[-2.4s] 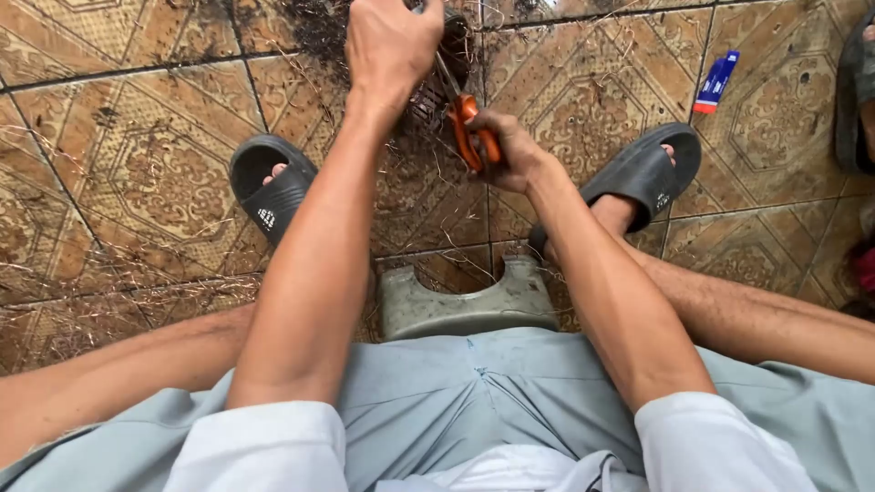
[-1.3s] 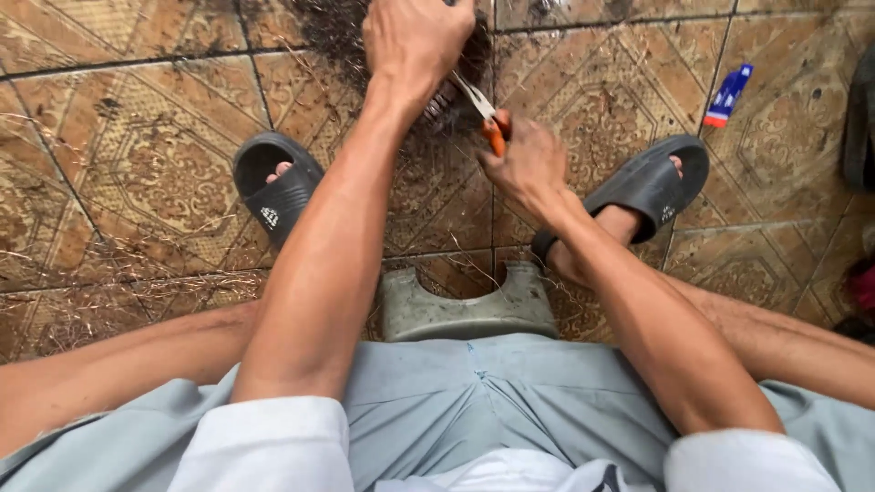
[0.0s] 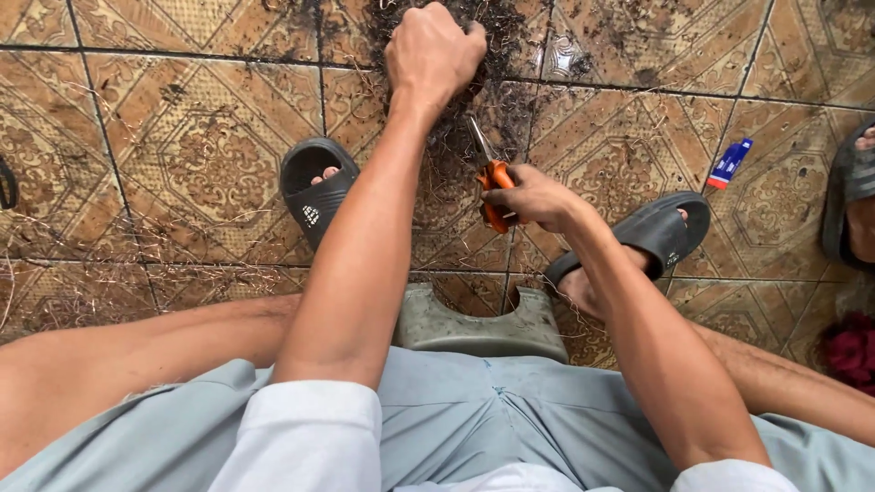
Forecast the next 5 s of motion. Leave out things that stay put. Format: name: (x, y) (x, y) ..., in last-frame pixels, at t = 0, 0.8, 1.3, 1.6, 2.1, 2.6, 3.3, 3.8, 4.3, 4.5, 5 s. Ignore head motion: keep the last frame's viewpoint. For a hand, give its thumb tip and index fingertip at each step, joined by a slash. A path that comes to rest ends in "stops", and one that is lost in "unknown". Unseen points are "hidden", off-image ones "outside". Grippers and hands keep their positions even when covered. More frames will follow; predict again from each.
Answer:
orange-handled needle-nose pliers: (495, 174) (501, 158) (482, 156) (500, 237) (597, 254) (535, 152) (524, 151) (528, 139) (524, 165) (521, 176) (521, 177)
round motor stator with copper windings: (446, 75) (453, 83) (446, 76) (445, 77) (459, 86) (461, 93) (473, 103) (476, 85) (481, 96) (500, 89) (528, 134)
left hand: (475, 25)/(457, 58) (490, 34)/(471, 65) (477, 22)/(459, 56) (469, 26)/(449, 63) (497, 42)/(469, 79) (506, 46)/(478, 76) (522, 58)/(492, 81) (517, 36)/(498, 68) (573, 48)/(537, 70) (581, 43)/(537, 62) (550, 112)/(497, 130)
right hand: (486, 198)/(491, 192) (498, 179)/(500, 181) (485, 182)/(473, 184) (523, 259)/(511, 261) (600, 282)/(592, 286) (535, 175)/(537, 176) (544, 189)/(521, 175) (515, 158)/(516, 153) (529, 194)/(531, 169) (524, 199)/(521, 191) (507, 189)/(508, 193)

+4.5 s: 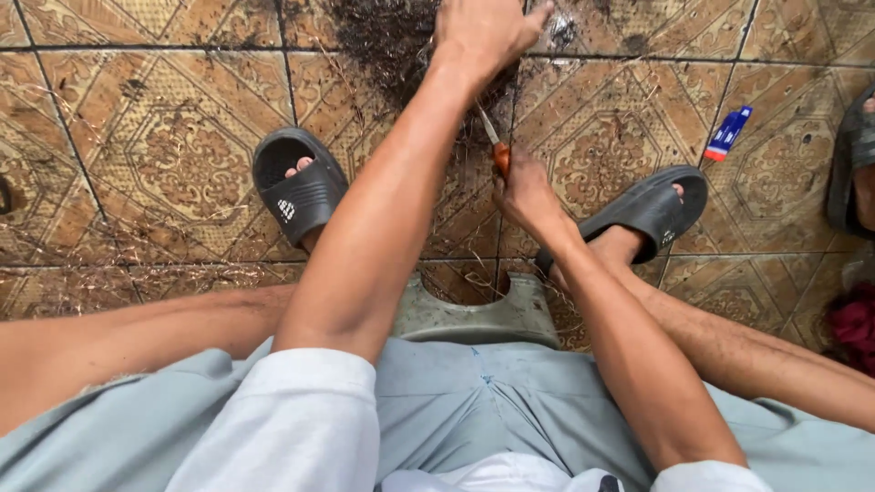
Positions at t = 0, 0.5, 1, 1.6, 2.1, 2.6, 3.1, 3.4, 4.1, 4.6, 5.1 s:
orange-handled needle-nose pliers: (500, 154) (499, 156) (498, 163) (508, 167) (521, 163) (516, 150) (522, 164) (607, 136) (485, 163) (480, 189) (473, 182)
round motor stator with copper windings: (472, 61) (498, 110) (470, 78) (462, 81) (465, 81) (467, 75) (462, 76) (449, 84) (454, 98) (439, 108) (435, 97)
left hand: (555, 4)/(510, 28) (518, 84)/(465, 107) (486, 19)/(443, 65) (481, 30)/(436, 71) (475, 24)/(433, 70) (478, 18)/(440, 68) (470, 20)/(435, 70) (431, 41)/(426, 78) (420, 61)/(416, 94) (392, 72)/(388, 108) (388, 49)/(379, 92)
right hand: (505, 179)/(501, 170) (485, 170)/(486, 174) (490, 185)/(492, 180) (499, 186)/(503, 188) (510, 182)/(520, 185) (507, 163)/(510, 163) (519, 173)/(523, 174) (596, 164)/(615, 173) (480, 179)/(484, 187) (472, 223)/(494, 205) (467, 200)/(472, 211)

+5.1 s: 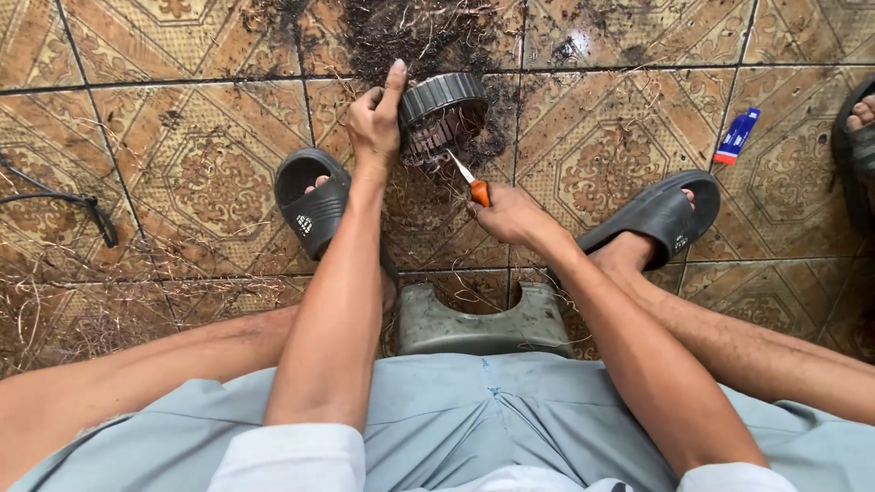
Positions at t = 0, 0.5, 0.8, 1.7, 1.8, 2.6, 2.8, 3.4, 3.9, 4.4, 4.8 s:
orange-handled needle-nose pliers: (479, 191) (463, 186) (483, 175) (477, 160) (457, 171) (446, 197) (454, 201) (511, 178) (472, 153) stops
round motor stator with copper windings: (440, 113) (411, 116) (429, 114) (408, 89) (401, 78) (410, 87) (424, 90) (448, 111) (448, 98) stops
left hand: (394, 71)/(388, 111) (359, 87)/(371, 113) (380, 81)/(394, 105) (352, 84)/(349, 74) (338, 86)/(319, 61) (354, 65)/(370, 87) (369, 51)/(396, 61) (507, 81)/(452, 99) (489, 48)/(453, 86) stops
right hand: (474, 209)/(479, 219) (456, 183)/(458, 198) (471, 186)/(494, 208) (468, 167)/(473, 188) (446, 183)/(459, 205) (445, 210)/(442, 215) (452, 214)/(460, 220) (509, 182)/(505, 191) (466, 143)/(466, 160) (463, 146)/(463, 168) (469, 161)/(461, 174)

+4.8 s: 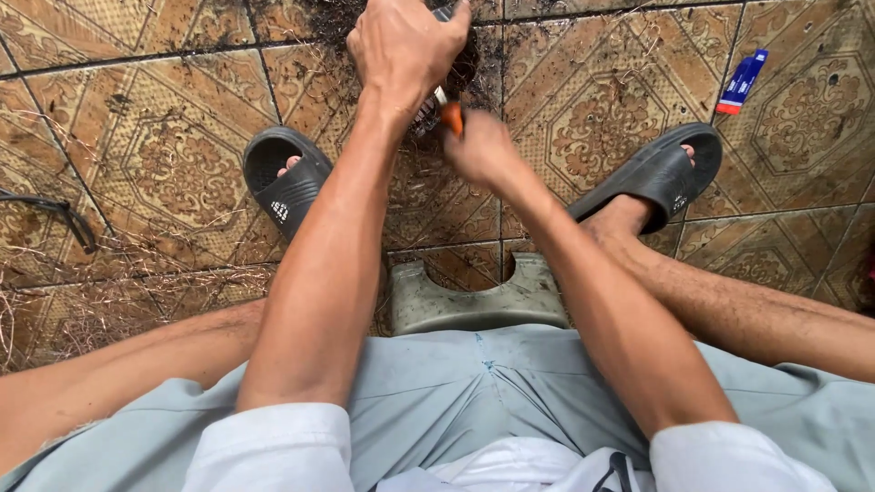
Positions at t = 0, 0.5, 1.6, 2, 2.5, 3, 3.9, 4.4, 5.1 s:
orange-handled needle-nose pliers: (451, 116) (500, 152) (491, 142) (495, 156) (496, 162) (508, 165) (509, 159) (491, 153) (544, 197)
round motor stator with copper windings: (432, 61) (444, 67) (441, 74) (441, 77) (447, 88) (446, 88) (446, 89) (443, 84) (447, 76)
left hand: outside/(429, 46) (487, 12)/(457, 49) (485, 19)/(457, 60) (488, 28)/(459, 58) (496, 37)/(467, 63) (497, 31)/(466, 63) (499, 33)/(467, 64) (496, 31)/(462, 69) (496, 25)/(463, 59)
right hand: (453, 132)/(445, 147) (491, 159)/(492, 167) (492, 129)/(477, 148) (490, 173)/(507, 158) (499, 148)/(481, 166) (509, 159)/(497, 169) (507, 149)/(499, 174) (484, 147)/(489, 167) (540, 210)/(561, 211)

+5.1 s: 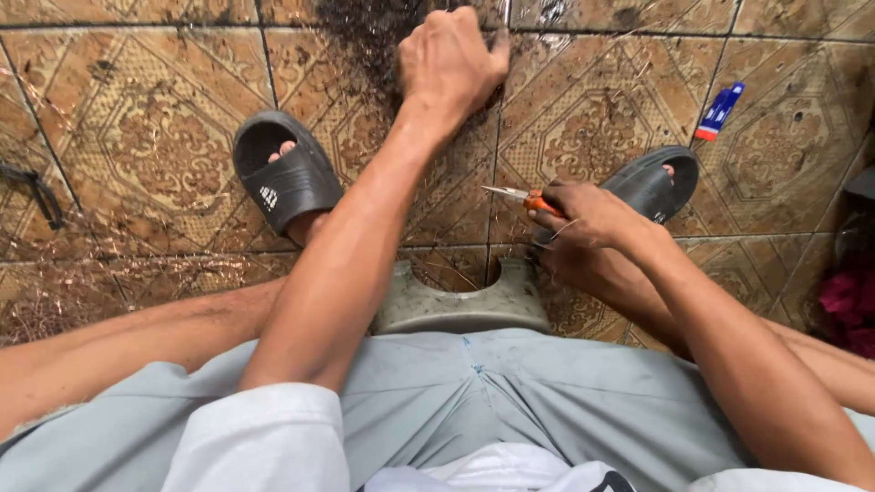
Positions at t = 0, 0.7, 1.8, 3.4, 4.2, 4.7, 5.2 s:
orange-handled needle-nose pliers: (537, 202) (517, 151) (512, 154) (510, 144) (496, 148) (497, 158) (508, 134)
round motor stator with copper windings: (455, 75) (470, 74) (469, 74) (474, 74) (467, 69) (475, 73) (476, 73)
left hand: (508, 30)/(473, 60) (525, 49)/(484, 35) (519, 31)/(486, 33) (525, 29)/(486, 69) (513, 31)/(497, 40) (518, 28)/(490, 37) (530, 25)/(496, 56)
right hand: (534, 214)/(553, 217) (522, 141)/(510, 155) (504, 158)/(502, 171) (509, 168)/(519, 143) (489, 166)/(510, 144) (503, 154)/(491, 156) (508, 159)/(518, 139)

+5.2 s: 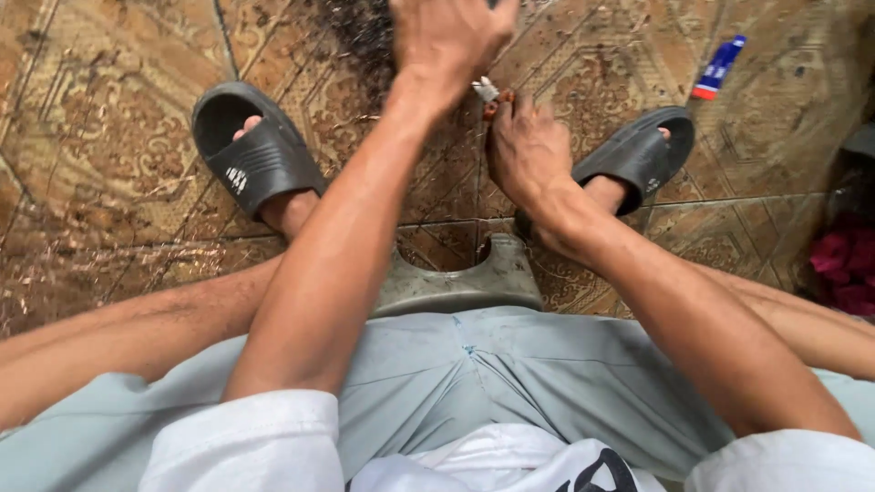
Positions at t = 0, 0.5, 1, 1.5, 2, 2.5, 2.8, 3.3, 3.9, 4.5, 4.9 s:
orange-handled needle-nose pliers: (495, 104) (484, 117) (487, 117) (492, 94) (519, 118) (525, 107) (523, 101) (527, 104) (513, 88) (517, 82) (505, 72)
round motor stator with copper windings: (458, 34) (456, 27) (452, 32) (451, 28) (455, 10) (451, 7) (453, 9) outside (452, 9) (461, 11) (466, 18)
left hand: outside/(480, 15) outside/(479, 3) outside outside/(457, 6) outside outside outside outside outside outside outside
right hand: (496, 132)/(506, 109) (485, 109)/(476, 127) (489, 112)/(480, 119) (506, 124)/(500, 96) (528, 117)/(508, 127) (531, 102)/(516, 115) (526, 101)/(515, 111) (533, 94)/(510, 117) (503, 99)/(508, 110) (514, 59)/(509, 88) (494, 102)/(509, 85)

